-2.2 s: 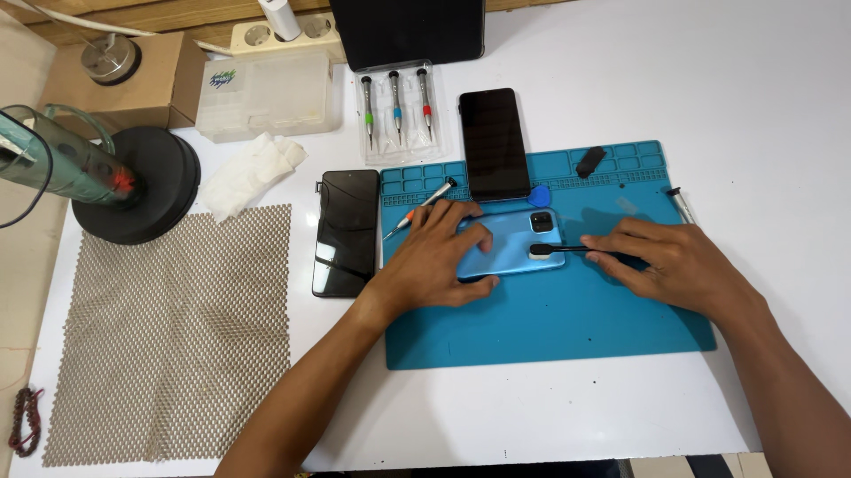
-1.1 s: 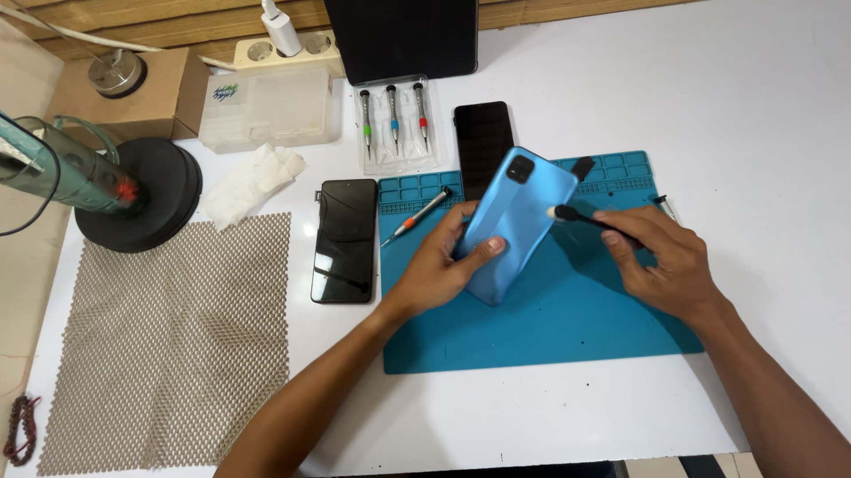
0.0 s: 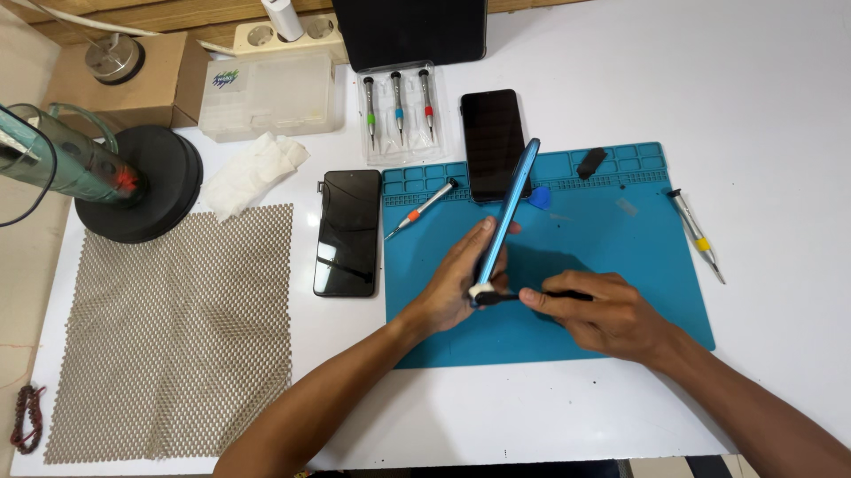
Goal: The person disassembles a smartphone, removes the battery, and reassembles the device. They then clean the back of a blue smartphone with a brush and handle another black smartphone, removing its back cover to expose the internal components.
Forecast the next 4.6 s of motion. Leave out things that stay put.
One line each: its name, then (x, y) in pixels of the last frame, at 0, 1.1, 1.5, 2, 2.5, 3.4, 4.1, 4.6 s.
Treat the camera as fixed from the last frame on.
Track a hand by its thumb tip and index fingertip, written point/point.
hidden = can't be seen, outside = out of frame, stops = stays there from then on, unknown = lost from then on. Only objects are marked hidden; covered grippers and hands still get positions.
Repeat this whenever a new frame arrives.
blue smartphone: (507, 219) (502, 222) (504, 224) (505, 231) (513, 236) (514, 239) (517, 244) (511, 247)
black brush with white bristles: (536, 296) (532, 294) (528, 300) (522, 307) (568, 251) (582, 237) (605, 222) (583, 251)
left hand: (486, 218)/(523, 235) (489, 226)/(519, 253) (491, 232)/(522, 256) (482, 237)/(529, 264) (482, 227)/(534, 271) (481, 225)/(536, 281) (481, 235)/(542, 285) (495, 271)/(535, 265)
right hand: (546, 309)/(524, 300) (542, 296)/(519, 297) (538, 303)/(518, 301) (536, 306)/(506, 311) (575, 257)/(557, 246) (586, 247)/(561, 238) (608, 228)/(594, 217) (592, 256)/(572, 246)

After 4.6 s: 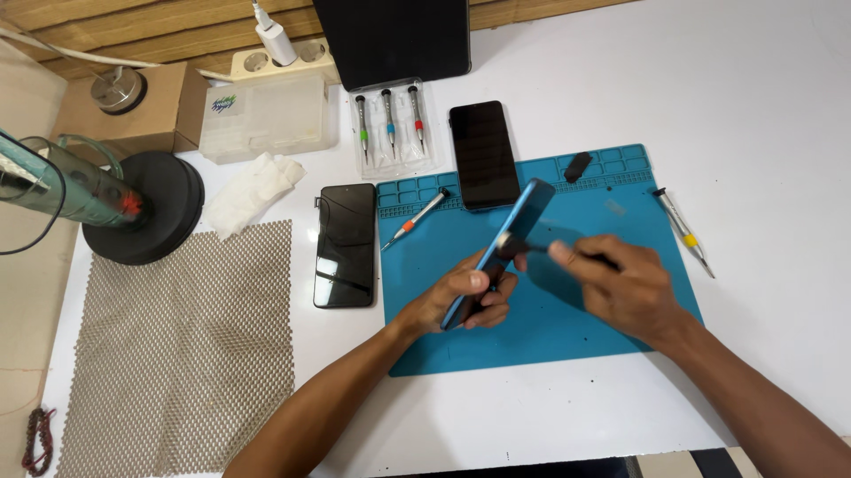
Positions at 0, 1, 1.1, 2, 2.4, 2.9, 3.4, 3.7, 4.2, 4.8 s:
blue smartphone: (499, 254) (505, 270) (504, 270) (489, 254) (494, 256) (476, 258) (469, 258) (468, 258) (469, 260) (481, 245)
black brush with white bristles: (568, 254) (591, 227) stops
left hand: (483, 277)/(524, 270) (496, 286)/(530, 281) (495, 285)/(529, 280) (493, 248)/(501, 240) (499, 248)/(496, 222) (461, 221)/(494, 241) (452, 221)/(480, 260) (450, 221)/(481, 257) (451, 223)/(478, 259) (444, 239)/(488, 225)
right hand: (580, 258)/(558, 249) (577, 224)/(585, 203) (580, 220)/(585, 207) (512, 211)/(538, 229) (507, 200)/(528, 228) (486, 265)/(486, 232) (470, 295)/(481, 231) (467, 295)/(479, 232) (468, 297)/(482, 235) (475, 260)/(505, 200)

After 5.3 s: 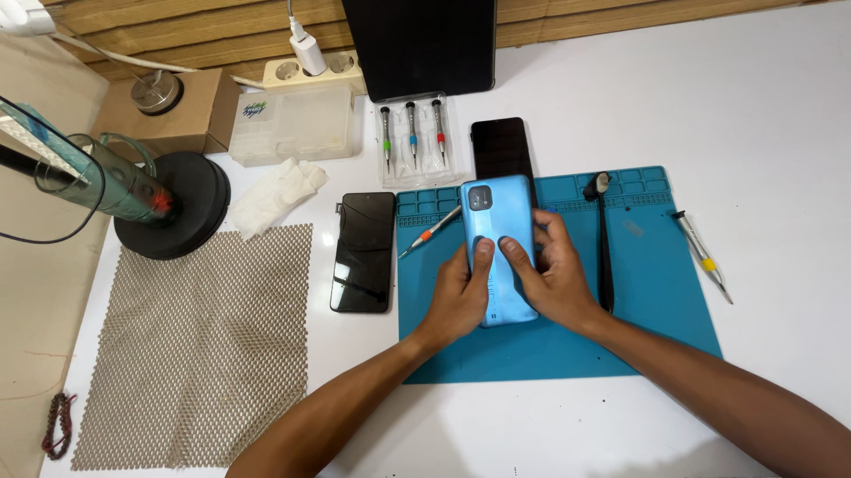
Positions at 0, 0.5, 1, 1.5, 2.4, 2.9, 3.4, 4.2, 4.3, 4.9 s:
blue smartphone: (501, 251) (570, 157) (566, 156) (575, 154) stops
black smartphone with two camera rings: (363, 252) (363, 252) (363, 252) (363, 252) (363, 252) (363, 252) (363, 252) (399, 240) (444, 225) (540, 226)
small black SIM tray: (338, 208) (338, 208) (338, 208) (338, 208) (338, 208) (338, 208) (338, 208) (372, 176) hidden hidden
left hand: (487, 245)/(499, 262) (510, 261)/(510, 233) (518, 264)/(516, 240) (521, 267)/(520, 244) (526, 272)/(523, 248) (529, 280)/(523, 253) (412, 261)/(377, 239) (403, 247)/(386, 231) (442, 243)/(429, 214) (542, 266)/(540, 219)
right hand: (506, 246)/(517, 215) (576, 146)/(589, 123) (574, 144)/(593, 125) (582, 143)/(603, 126) (575, 163)/(589, 148) (528, 215)/(534, 191) (493, 279)/(492, 250) (498, 273)/(493, 240) (510, 260)/(508, 212) (542, 231)/(574, 156)

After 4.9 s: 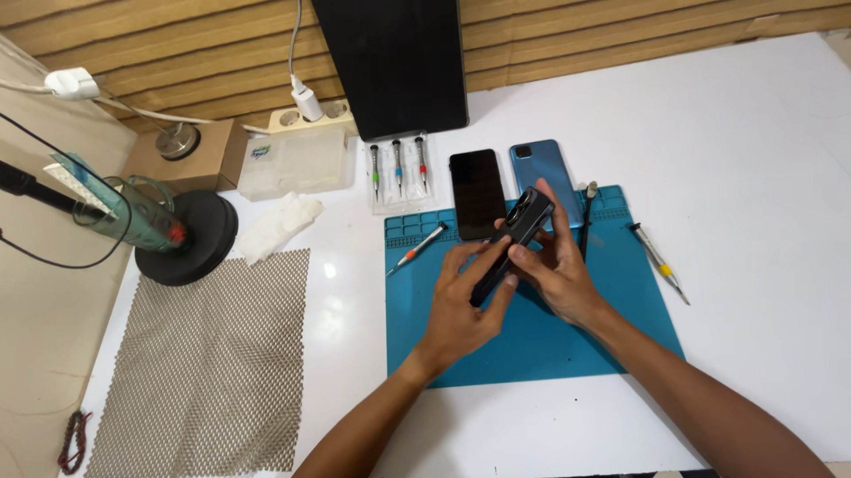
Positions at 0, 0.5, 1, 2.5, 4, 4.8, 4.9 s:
black brush with white bristles: (585, 230) (585, 230) (585, 230) (588, 245) (628, 310) (638, 322) (622, 311)
black smartphone with two camera rings: (511, 246) (503, 250) (486, 244) (496, 285) (469, 254) stops
small black SIM tray: hidden hidden (529, 238) (560, 251) stops
left hand: (512, 282)/(508, 239) (512, 289)/(495, 236) (500, 288)/(473, 229) (472, 331)/(472, 262) (429, 296)/(460, 231) (421, 294)/(452, 231) (419, 295)/(453, 233)
right hand: (512, 250)/(540, 183) (511, 258)/(533, 189) (533, 228)/(530, 233) (602, 254)/(589, 249) (647, 403)/(614, 349) (655, 414)/(630, 351) (640, 398)/(615, 338)

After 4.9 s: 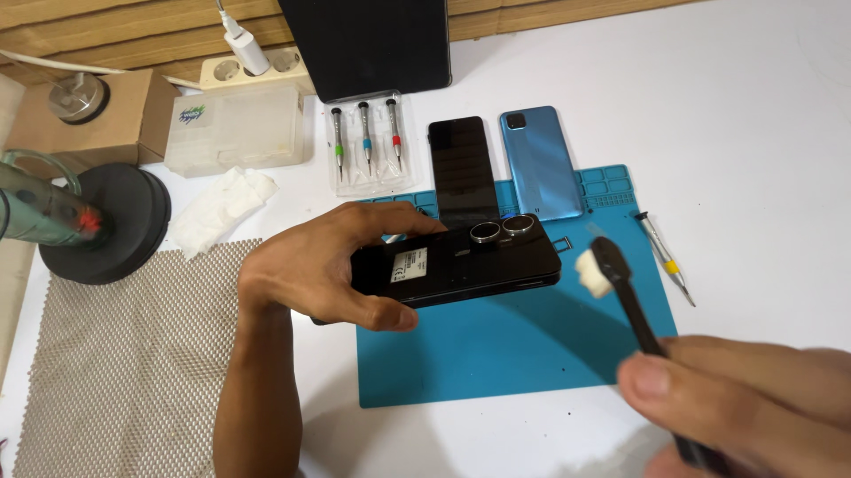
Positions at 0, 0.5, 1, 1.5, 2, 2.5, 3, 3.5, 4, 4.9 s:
black brush with white bristles: (654, 356) (562, 315) (548, 330) (530, 307) (533, 277) (541, 273) (562, 276) (573, 257) (562, 257) (560, 249)
black smartphone with two camera rings: (449, 266) (444, 237) (440, 231) (445, 223) (452, 219) (469, 223) (471, 228) (460, 225) (457, 226) (453, 223)
left hand: (397, 322)/(435, 233) (408, 295)/(428, 218) (417, 277)/(429, 212) (419, 255)/(439, 210) (427, 242)/(454, 256) (453, 260)/(487, 196) (462, 276)/(469, 195) (454, 271)/(453, 201) (452, 264)/(448, 204) (448, 250)/(451, 202)
right hand: (658, 438)/(632, 370) (559, 390)/(559, 352) (512, 327)/(570, 335) (511, 319)/(558, 323) (545, 281)/(542, 281) (546, 296)/(531, 263) (560, 281)/(549, 254) (548, 264)/(559, 267) (551, 265)/(558, 264) (539, 269)/(535, 267)

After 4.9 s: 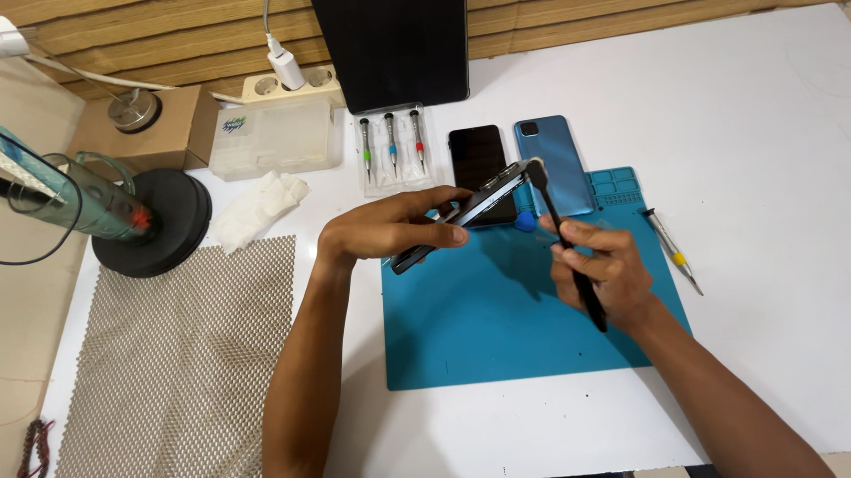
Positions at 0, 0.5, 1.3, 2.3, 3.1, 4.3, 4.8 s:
black brush with white bristles: (566, 244) (565, 241) (615, 192) stops
black smartphone with two camera rings: (467, 216) (474, 214) (461, 178) (523, 217) (525, 236) (517, 226) (524, 229)
left hand: (463, 239)/(463, 199) (463, 222)/(475, 242) (449, 194)/(490, 173) (530, 231)/(521, 189) (536, 245)/(523, 198) (516, 250)/(506, 202) (514, 256)/(511, 205)
right hand: (548, 265)/(543, 264) (547, 252)/(554, 250) (626, 203)/(601, 195) (550, 208)/(564, 155) (549, 218)/(554, 167) (533, 227)/(555, 179) (534, 230)/(564, 196)

